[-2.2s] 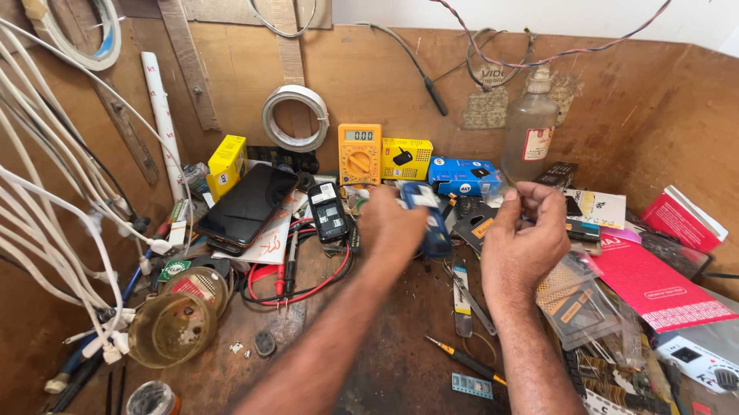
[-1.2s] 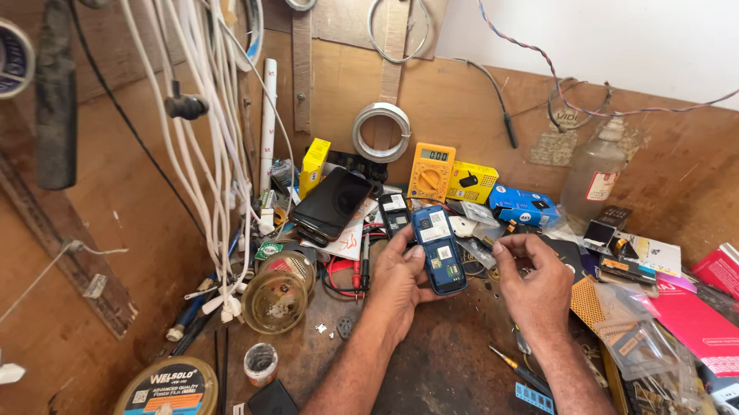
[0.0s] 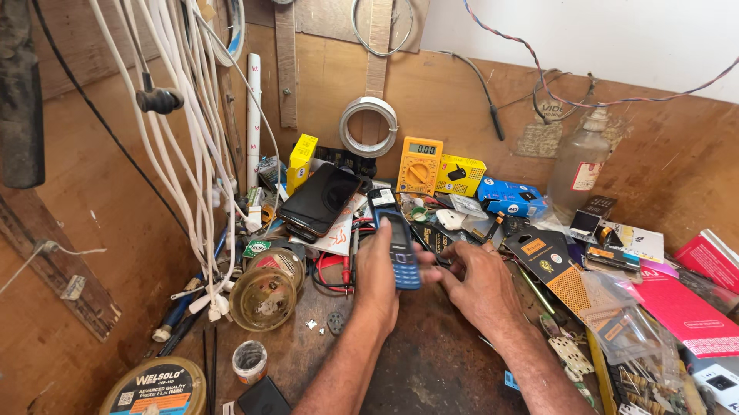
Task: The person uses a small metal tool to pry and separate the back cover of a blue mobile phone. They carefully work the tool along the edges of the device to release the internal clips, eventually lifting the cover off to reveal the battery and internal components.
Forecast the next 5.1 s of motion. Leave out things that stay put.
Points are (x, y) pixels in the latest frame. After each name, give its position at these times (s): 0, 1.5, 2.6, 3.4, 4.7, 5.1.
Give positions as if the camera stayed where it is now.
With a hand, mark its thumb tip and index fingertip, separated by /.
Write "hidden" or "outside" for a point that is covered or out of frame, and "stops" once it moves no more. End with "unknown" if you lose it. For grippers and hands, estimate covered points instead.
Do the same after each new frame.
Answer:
blue keypad mobile phone: (398, 250) (433, 265) (437, 264) stops
small light blue parts strip: (512, 380) (512, 380) (609, 342) (652, 365) stops
left hand: (380, 222)/(403, 236) (430, 259)/(428, 250) (433, 259)/(429, 248) (438, 263)/(435, 248) stops
right hand: (444, 273)/(447, 258) (528, 301)/(542, 299) (606, 352)/(628, 353) (536, 307)/(553, 311) outside outside

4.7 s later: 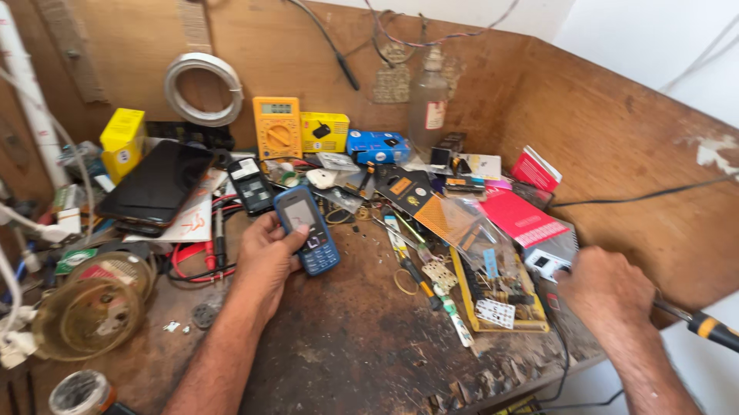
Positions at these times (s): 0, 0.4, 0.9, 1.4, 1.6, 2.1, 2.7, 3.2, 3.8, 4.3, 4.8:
blue keypad mobile phone: (307, 231) (303, 231) (301, 232) (306, 232) (306, 233) (307, 233) (301, 230) (302, 229) (302, 229) (303, 228) (285, 232)
flat metal pry tool: (395, 235) (395, 235) (395, 235) (395, 235) (395, 235) (395, 235) (395, 235) (395, 235) (379, 230) (418, 203) (366, 185)
left hand: (303, 226)/(300, 212) (300, 229)/(298, 215) (297, 228)/(296, 213) (303, 226)/(300, 213) (303, 228)/(301, 214) (304, 227)/(301, 215) (298, 224)/(295, 210) (299, 224)/(295, 209) (297, 224)/(293, 209) (297, 221)/(295, 209) (278, 204)/(284, 204)
right hand: (557, 277)/(581, 277) (560, 270)/(582, 276) (558, 269)/(580, 275) (555, 274)/(576, 284) (556, 274)/(575, 283) (634, 238)/(639, 252) (418, 219)/(421, 215) (415, 213)/(422, 211) (381, 251)/(409, 244) (423, 212)/(431, 211) (363, 191)/(360, 183)

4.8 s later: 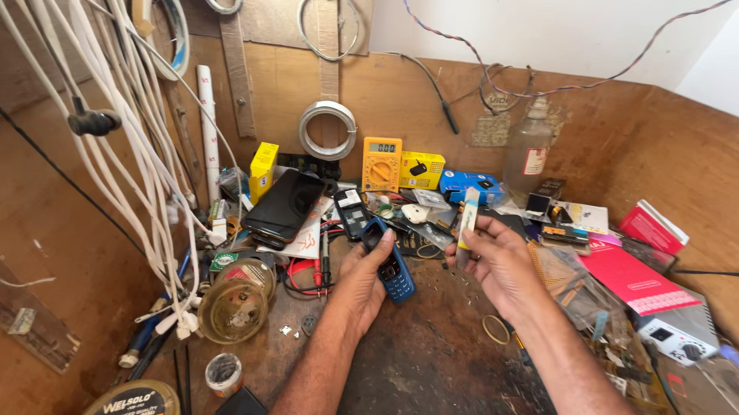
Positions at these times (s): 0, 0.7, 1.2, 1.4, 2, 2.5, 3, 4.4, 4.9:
flat metal pry tool: (468, 225) (492, 262) (458, 225) (444, 240) (438, 245) (435, 250) (438, 269) (429, 269) (414, 264)
left hand: (386, 235)/(390, 235) (386, 230)/(393, 233) (367, 226)/(404, 219) (370, 227)/(398, 216) (356, 234)/(385, 229) (397, 237)/(385, 228) (395, 240)/(371, 214) (398, 241)/(376, 218) (399, 240)/(378, 220)
right hand: (466, 231)/(463, 222) (474, 275)/(493, 268) (463, 226)/(456, 230) (449, 244)/(446, 248) (440, 252)/(442, 255) (439, 257)/(436, 256) (422, 270)/(423, 255) (418, 269)/(420, 255) (415, 270)/(416, 254)

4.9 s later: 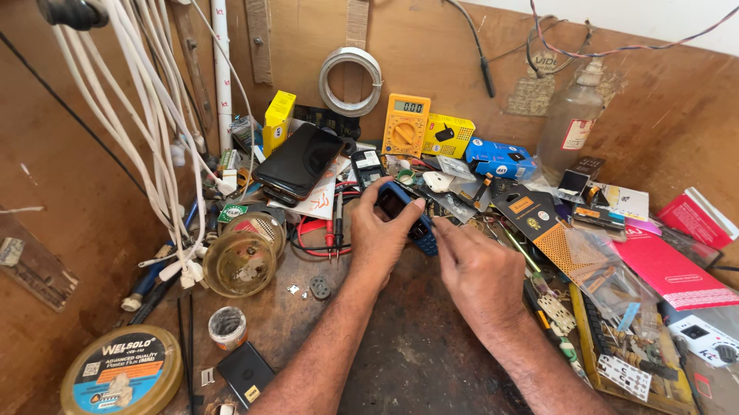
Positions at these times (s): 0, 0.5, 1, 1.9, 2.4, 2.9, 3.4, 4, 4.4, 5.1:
blue keypad mobile phone: (409, 218) (412, 216) (411, 217) (411, 214) (411, 214) (411, 214) (411, 212) (411, 214) (411, 225) (416, 233)
flat metal pry tool: (436, 228) (456, 231) (460, 240) (458, 243) (466, 244) (463, 251) (464, 241) (461, 237) (455, 236) (450, 238)
left hand: (421, 202)/(400, 180) (427, 210)/(390, 174) (424, 208)/(386, 172) (431, 219)/(378, 172) (428, 216)/(375, 175) (433, 215)/(373, 170) (436, 213)/(375, 167) (415, 214)/(396, 177) (383, 175)/(403, 178) (391, 184)/(399, 190)
right hand: (436, 235)/(439, 218) (443, 228)/(446, 215) (445, 242)/(449, 228) (447, 245)/(446, 224) (452, 245)/(451, 227) (452, 245)/(450, 229) (453, 241)/(453, 227) (450, 234)/(452, 219) (446, 233)/(448, 218) (436, 236)/(438, 217)

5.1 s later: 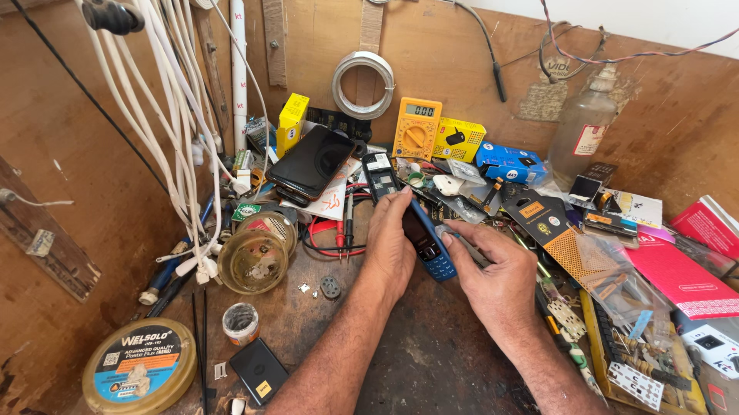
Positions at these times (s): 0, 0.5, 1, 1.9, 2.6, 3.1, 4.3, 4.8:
flat metal pry tool: (462, 244) (461, 235) (455, 227) (448, 221) (453, 233) (453, 228) (448, 214) (453, 231)
left hand: (403, 189)/(410, 196) (404, 192)/(412, 195) (403, 192)/(411, 198) (402, 196)/(414, 194) (394, 196)/(415, 185) (395, 197)/(424, 191) (404, 205)/(417, 206) (407, 205)/(421, 205)
right hand: (448, 242)/(450, 223) (447, 230)/(450, 213) (440, 222)/(442, 208) (444, 222)/(446, 213) (449, 236)/(447, 228) (449, 230)/(448, 220) (435, 210)/(439, 198) (441, 216)/(437, 212)

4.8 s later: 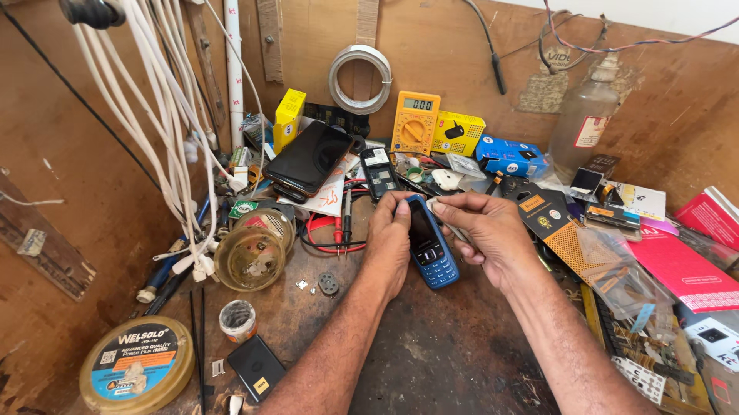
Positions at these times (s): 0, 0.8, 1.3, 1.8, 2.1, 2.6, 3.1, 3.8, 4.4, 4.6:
blue keypad mobile phone: (430, 242) (420, 232) (428, 237) (418, 213) (410, 206) (395, 202) stops
flat metal pry tool: (450, 225) (456, 216) (455, 221) (473, 219) (478, 218) (443, 212) (441, 211) (443, 212) (442, 215) (444, 227)
left hand: (404, 199)/(418, 199) (391, 186)/(407, 182) (401, 192)/(417, 189) (433, 193)/(394, 171) (425, 195)/(398, 177) (407, 187)/(381, 181) (407, 185)/(367, 179) (409, 184)/(371, 181) (410, 190)/(361, 182) (410, 190)/(364, 181)
right hand: (439, 210)/(434, 205) (444, 220)/(444, 221) (434, 232)/(441, 230) (449, 241)/(453, 233) (473, 201)/(455, 205) (439, 219)/(437, 209) (436, 219)/(436, 209) (437, 218)/(437, 203) (439, 218)/(439, 206) (438, 219)/(435, 211)

